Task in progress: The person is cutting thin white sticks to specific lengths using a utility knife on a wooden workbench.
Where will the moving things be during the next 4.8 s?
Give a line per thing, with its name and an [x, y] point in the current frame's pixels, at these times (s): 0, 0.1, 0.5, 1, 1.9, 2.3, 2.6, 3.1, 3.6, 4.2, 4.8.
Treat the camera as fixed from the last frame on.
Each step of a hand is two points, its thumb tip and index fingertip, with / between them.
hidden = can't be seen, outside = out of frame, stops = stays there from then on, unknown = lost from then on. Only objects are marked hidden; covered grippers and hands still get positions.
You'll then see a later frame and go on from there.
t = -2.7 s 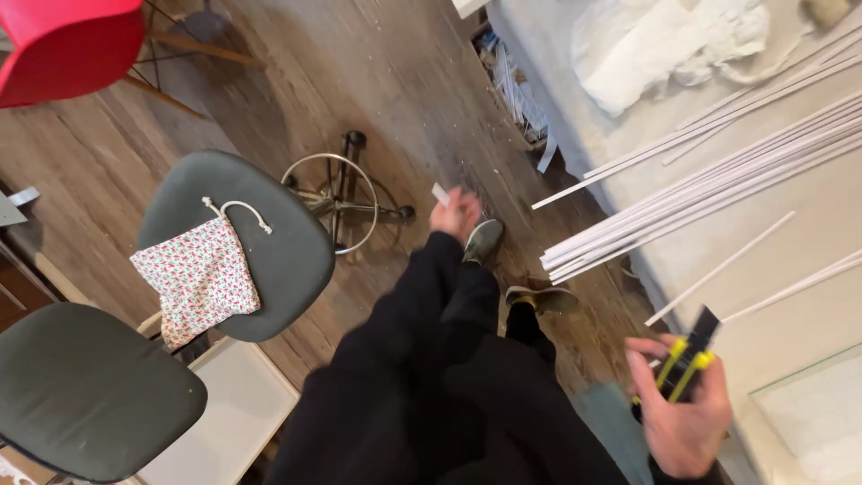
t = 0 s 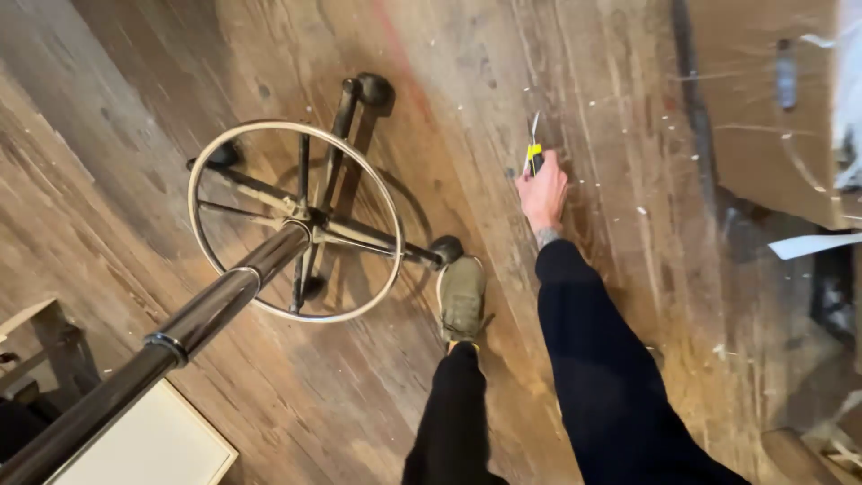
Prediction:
yellow and black utility knife: [535, 154] [563, 147] outside outside outside hidden hidden hidden outside outside outside
short white stick: [531, 140] [553, 126] hidden hidden hidden hidden hidden outside outside hidden hidden
right hand: [526, 165]/[543, 149] [550, 173]/[569, 159] outside outside unknown

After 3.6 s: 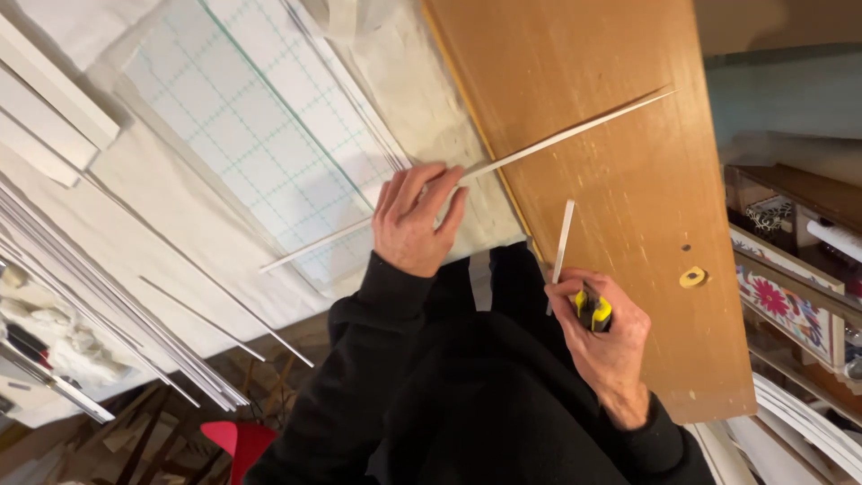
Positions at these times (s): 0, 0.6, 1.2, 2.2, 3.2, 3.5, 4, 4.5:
yellow and black utility knife: [591, 309] [620, 257] [633, 261] [649, 274] [639, 268] [639, 264] [616, 214] [578, 194]
short white stick: [562, 249] [540, 184] [502, 186] [525, 165] [532, 152] [532, 149] [540, 143] [545, 144]
left hand: [461, 192]/[460, 173] [503, 208]/[500, 189] [485, 172]/[485, 159] [493, 183]/[500, 162] [529, 167]/[544, 144] [531, 165]/[545, 142] [533, 167]/[546, 146] [535, 171]/[546, 148]
right hand: [555, 292]/[563, 287] [557, 244]/[569, 244] [581, 244]/[595, 240] [594, 254]/[607, 251] [590, 254]/[601, 247] [592, 250]/[603, 243] [594, 231]/[626, 171] [577, 222]/[580, 170]

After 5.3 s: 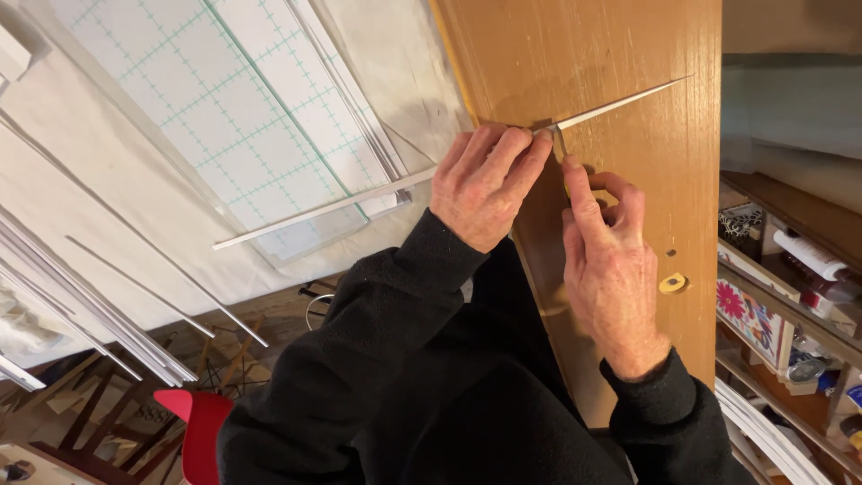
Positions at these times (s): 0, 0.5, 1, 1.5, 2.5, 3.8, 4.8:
yellow and black utility knife: [568, 189] [571, 194] [571, 187] [568, 181] [578, 206] [580, 223] [682, 223]
short white stick: hidden hidden hidden hidden hidden [540, 138] [383, 274]
long thin white stick: [453, 164] [453, 167] [450, 167] [447, 167] [444, 169] [391, 192] [394, 176]
white stick offcut: hidden hidden hidden hidden hidden [622, 142] [617, 221]
left hand: [529, 160]/[542, 133] [527, 159]/[543, 132] [526, 165]/[545, 134] [526, 167]/[543, 135] [526, 166]/[544, 136] [521, 167]/[539, 135] [387, 211]/[371, 192]
right hand: [572, 220]/[571, 161] [575, 231]/[577, 175] [573, 215]/[577, 160] [570, 212]/[571, 154] [580, 234]/[584, 179] [575, 248]/[593, 194] [637, 228]/[697, 205]

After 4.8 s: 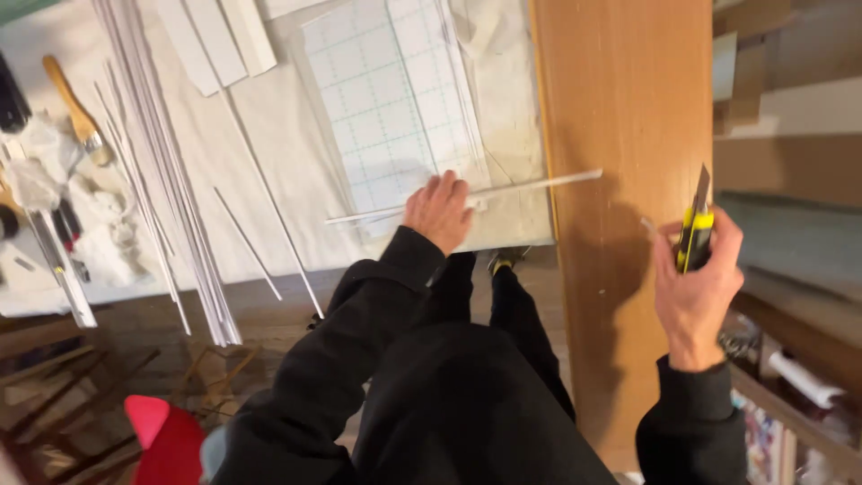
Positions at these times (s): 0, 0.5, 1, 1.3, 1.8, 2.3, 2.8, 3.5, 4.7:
yellow and black utility knife: [695, 229] [681, 268] [395, 361] [319, 384] [265, 291] [344, 371] [478, 367] [649, 334] [663, 216]
short white stick: [493, 210] [423, 239] [286, 352] [241, 388] [194, 427] [187, 358] hidden hidden [550, 192]
long thin white stick: [469, 197] [496, 158] [144, 288] [88, 321] [184, 265] stops
long thin white stick: [256, 168] [256, 168] [256, 168] [256, 168] [256, 168] [256, 168] [274, 140] [371, 245] [483, 181]
white stick offcut: [649, 225] [627, 266] [378, 371] [314, 330] [258, 293] hidden hidden hidden hidden
left hand: [473, 204]/[466, 188] [404, 256]/[401, 245] [175, 265]/[172, 274] [89, 261]/[90, 269] [193, 430]/[195, 426] [193, 360]/[195, 349] [285, 146]/[275, 149] [301, 310]/[297, 306] [546, 200]/[560, 182]
right hand: [663, 232]/[706, 216] [632, 280]/[674, 263] [385, 372]/[386, 338] [323, 392]/[310, 371] [272, 303]/[263, 289] [347, 377]/[338, 358] [469, 377]/[474, 352] [620, 325]/[650, 316] [636, 217]/[665, 205]

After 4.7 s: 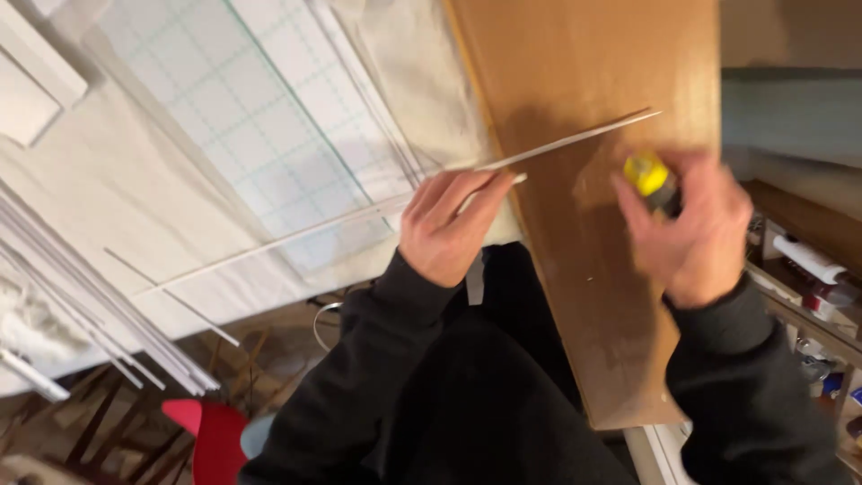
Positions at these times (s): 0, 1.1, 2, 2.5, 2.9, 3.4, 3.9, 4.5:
yellow and black utility knife: [652, 182] [640, 151] [599, 130] [592, 199] [572, 199] [569, 186] [587, 233] [567, 191]
long thin white stick: [397, 206] [406, 197] [409, 217] [406, 215] [406, 219] [408, 217] [405, 228] [403, 219]
left hand: [493, 198]/[506, 175] [533, 161]/[537, 148] [536, 171]/[538, 155] stops
right hand: [617, 186]/[653, 166] [603, 157]/[638, 127] [581, 143]/[605, 119] [583, 223]/[605, 169] [574, 227]/[576, 176] [570, 225]/[571, 174] [585, 250]/[586, 201] [570, 223]/[570, 171]

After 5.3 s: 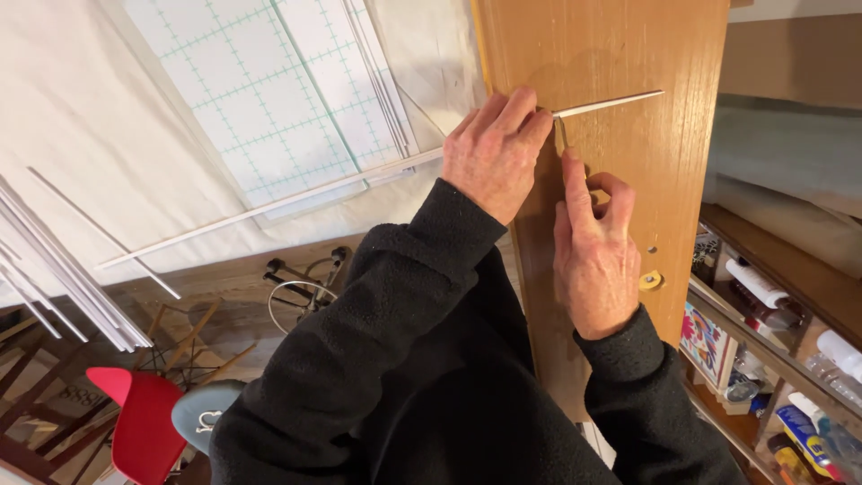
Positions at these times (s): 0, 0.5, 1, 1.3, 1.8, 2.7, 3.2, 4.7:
yellow and black utility knife: [566, 164] [566, 169] [562, 165] [562, 157] [565, 159] [578, 172] [576, 177] [566, 186]

